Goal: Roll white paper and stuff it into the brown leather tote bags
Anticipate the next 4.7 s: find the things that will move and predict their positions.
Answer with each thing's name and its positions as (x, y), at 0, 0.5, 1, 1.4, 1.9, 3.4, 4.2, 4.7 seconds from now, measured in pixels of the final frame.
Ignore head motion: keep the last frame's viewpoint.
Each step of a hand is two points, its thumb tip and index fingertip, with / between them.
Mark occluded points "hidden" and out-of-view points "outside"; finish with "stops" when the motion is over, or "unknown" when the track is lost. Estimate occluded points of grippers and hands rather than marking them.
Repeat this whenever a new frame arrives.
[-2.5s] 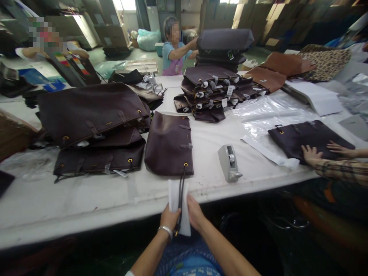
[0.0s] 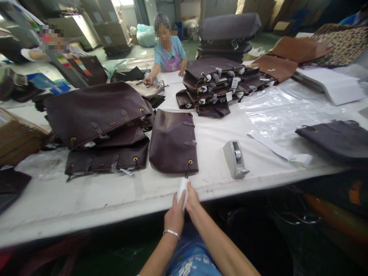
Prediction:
white wrapping paper: (182, 195) (177, 206) (178, 207) (175, 209) stops
left hand: (177, 210)/(184, 192) (184, 200)/(182, 199) (184, 200)/(183, 203) (180, 204)/(179, 205) (179, 202)/(177, 207) (180, 203)/(179, 205) stops
right hand: (188, 181)/(182, 185) (182, 181)/(180, 183) (178, 182)/(178, 186) (178, 182)/(178, 187) (249, 161)/(247, 161) (229, 186)/(230, 188) (179, 190)/(185, 193) (185, 194)/(187, 195)

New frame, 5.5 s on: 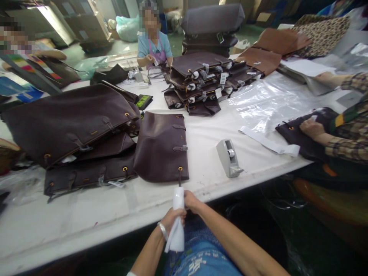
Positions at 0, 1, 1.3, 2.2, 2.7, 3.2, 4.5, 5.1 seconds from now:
white wrapping paper: (177, 219) (178, 213) (179, 213) (179, 216) (183, 217) (183, 218) (184, 218) (188, 216)
left hand: (185, 213)/(184, 214) (181, 199)/(181, 206) (182, 200)/(183, 207) (185, 229)/(187, 230) (191, 229)/(191, 229) (193, 228)/(192, 229) (194, 228)/(191, 228) (199, 230)/(194, 232)
right hand: (180, 201)/(177, 200) (183, 241)/(180, 229) (185, 240)/(185, 228) (185, 243)/(190, 248) (242, 161)/(238, 161) unknown

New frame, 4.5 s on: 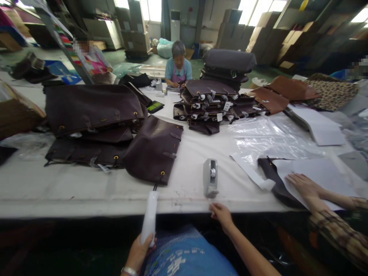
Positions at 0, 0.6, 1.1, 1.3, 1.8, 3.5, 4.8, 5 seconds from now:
white wrapping paper: (149, 219) (153, 216) (150, 216) (153, 217) (153, 218) hidden (76, 165) (93, 174)
dark brown leather tote bag: (154, 150) (154, 150) (154, 150) (154, 150) (154, 150) (135, 151) (118, 155) (120, 159)
right hand: (208, 201)/(209, 205) (151, 231)/(156, 236) (156, 233)/(159, 237) (157, 234)/(159, 238) (155, 233)/(155, 236) (132, 130)/(137, 137) (96, 191)/(97, 181) (112, 183)/(107, 180)

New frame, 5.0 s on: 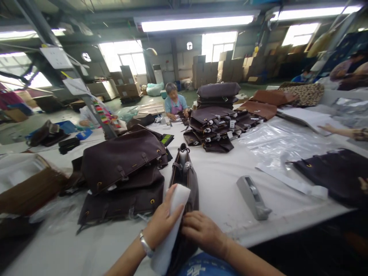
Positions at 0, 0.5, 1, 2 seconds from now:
right hand: (187, 232)/(181, 231) (182, 238)/(180, 240) (187, 232)/(181, 232) (188, 196)/(192, 177)

